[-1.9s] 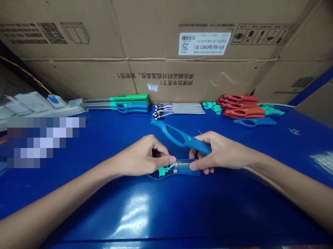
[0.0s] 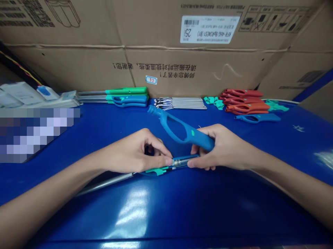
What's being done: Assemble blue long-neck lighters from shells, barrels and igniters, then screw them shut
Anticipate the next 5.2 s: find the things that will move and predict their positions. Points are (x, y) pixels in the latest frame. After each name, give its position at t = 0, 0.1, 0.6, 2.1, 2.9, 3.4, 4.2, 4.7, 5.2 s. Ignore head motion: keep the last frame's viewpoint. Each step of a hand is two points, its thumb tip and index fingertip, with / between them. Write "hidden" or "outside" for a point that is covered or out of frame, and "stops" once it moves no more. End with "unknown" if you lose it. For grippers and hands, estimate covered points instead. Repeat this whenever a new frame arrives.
blue lighter cover shell with green switch: (184, 131) (183, 133) (181, 140) (183, 133) (180, 137) (178, 137) (181, 141) (179, 145) (180, 146)
blue lighter base shell with fuel tank: (174, 165) (175, 162) (175, 162) (176, 156) (176, 160) stops
green trigger with igniter: (159, 171) (159, 169) (160, 165) hidden (150, 172) (140, 182) stops
left hand: (174, 162)/(168, 170) (170, 165)/(174, 167) (169, 162)/(168, 169) (170, 158)/(176, 151) (168, 155)/(172, 158) (171, 156)/(171, 158) (172, 164)/(171, 157) (172, 163)/(171, 159) (171, 165)/(170, 161)
right hand: (190, 168)/(196, 153) (189, 167)/(196, 153) (188, 165)/(197, 156) (187, 161)/(192, 150) (185, 158)/(193, 152) (185, 160)/(192, 152) (193, 159)/(201, 154) (194, 157)/(205, 153) (193, 156)/(203, 152)

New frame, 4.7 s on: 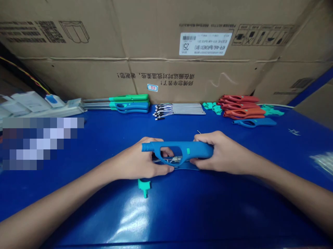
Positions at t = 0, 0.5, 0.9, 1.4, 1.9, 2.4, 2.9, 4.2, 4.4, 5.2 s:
blue lighter cover shell with green switch: (180, 150) (180, 150) (189, 132) (180, 149) (180, 151) (178, 152) (179, 151) (179, 151) (179, 150) (188, 134)
left hand: (174, 168)/(173, 163) (173, 169)/(172, 165) (173, 169)/(174, 161) (174, 167)/(172, 161) (172, 168)/(173, 162) (172, 168)/(171, 164) (173, 171)/(168, 162) (173, 170)/(173, 163) (173, 170)/(174, 161) (136, 195)/(151, 190)
right hand: (195, 161)/(205, 157) (193, 161)/(203, 156) (191, 160)/(193, 151) (193, 163)/(201, 157) (192, 163)/(203, 159) (192, 163)/(203, 158) (193, 163)/(202, 157) (194, 163)/(203, 158) (192, 163)/(203, 156) (190, 140)/(199, 136)

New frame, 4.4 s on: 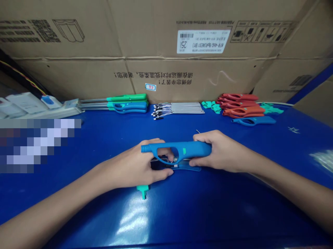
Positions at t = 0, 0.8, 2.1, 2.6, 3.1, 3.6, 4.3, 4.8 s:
blue lighter cover shell with green switch: (178, 150) (187, 134) stops
green trigger with igniter: (143, 189) (142, 187) (174, 145) (175, 148) (175, 151) (182, 159) (156, 167) (159, 163)
left hand: (171, 171)/(173, 161) (134, 196)/(149, 191) (169, 149)/(170, 150) (168, 149)/(169, 150) (170, 154)/(165, 163) (178, 168)/(179, 165) (157, 176)/(162, 171) (159, 170)/(161, 167)
right hand: (191, 163)/(202, 156) (189, 140)/(198, 135) (186, 153)/(179, 151) (183, 157)/(176, 151) (185, 149)/(175, 148) (181, 156)/(177, 163) (182, 163)/(176, 162) (183, 168)/(178, 165)

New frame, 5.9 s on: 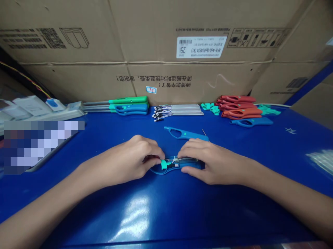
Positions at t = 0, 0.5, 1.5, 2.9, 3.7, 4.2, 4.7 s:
blue lighter base shell with fuel tank: (175, 165) (174, 166) (169, 166) (170, 167) (172, 167) (176, 165) (178, 166)
long metal lighter barrel: hidden (109, 180) (101, 177) (106, 174) hidden hidden hidden
left hand: (158, 161)/(165, 165) (157, 157)/(167, 161) (139, 164)/(143, 165) (153, 162)/(148, 166) (156, 160)/(161, 164) (160, 157)/(163, 163) (160, 162)/(161, 170)
right hand: (183, 170)/(178, 162) (185, 170)/(178, 163) (164, 161)/(163, 165) (166, 162)/(164, 166) (162, 177)/(163, 164) (165, 175)/(165, 161) (165, 175)/(167, 165)

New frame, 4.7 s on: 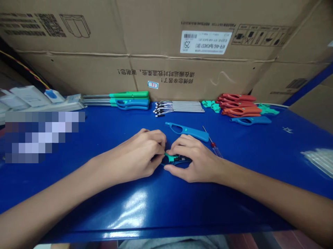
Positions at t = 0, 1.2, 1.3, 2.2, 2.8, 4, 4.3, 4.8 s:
left hand: (161, 155)/(162, 163) (162, 172)/(162, 159) unknown

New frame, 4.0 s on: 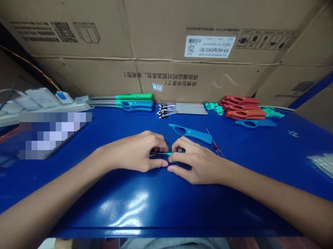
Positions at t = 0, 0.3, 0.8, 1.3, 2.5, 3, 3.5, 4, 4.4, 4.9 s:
blue lighter cover shell with green switch: (191, 133) (191, 133) (191, 133) (191, 133) (191, 133) (191, 133) (191, 133) (192, 133) (191, 133) (195, 144)
blue lighter base shell with fuel tank: (178, 159) (178, 159) (179, 161) (180, 160) (180, 160) (180, 161) (181, 161) (186, 161) stops
green trigger with igniter: (170, 155) (170, 155) (174, 158) stops
long metal lighter barrel: hidden hidden hidden (127, 158) (132, 157) (134, 156) (135, 155) (138, 153) stops
left hand: (165, 163)/(167, 159) (165, 164)/(166, 159) (165, 165)/(165, 157) (148, 157)/(150, 157) (155, 154)/(159, 157) unknown
right hand: (171, 170)/(170, 165) (171, 170)/(169, 164) (176, 172)/(167, 157) (177, 169)/(171, 159) (176, 169)/(172, 160) (175, 169)/(172, 161) (176, 170)/(171, 160) (193, 141)/(187, 135) (194, 136)/(188, 130) (204, 149)/(200, 143)

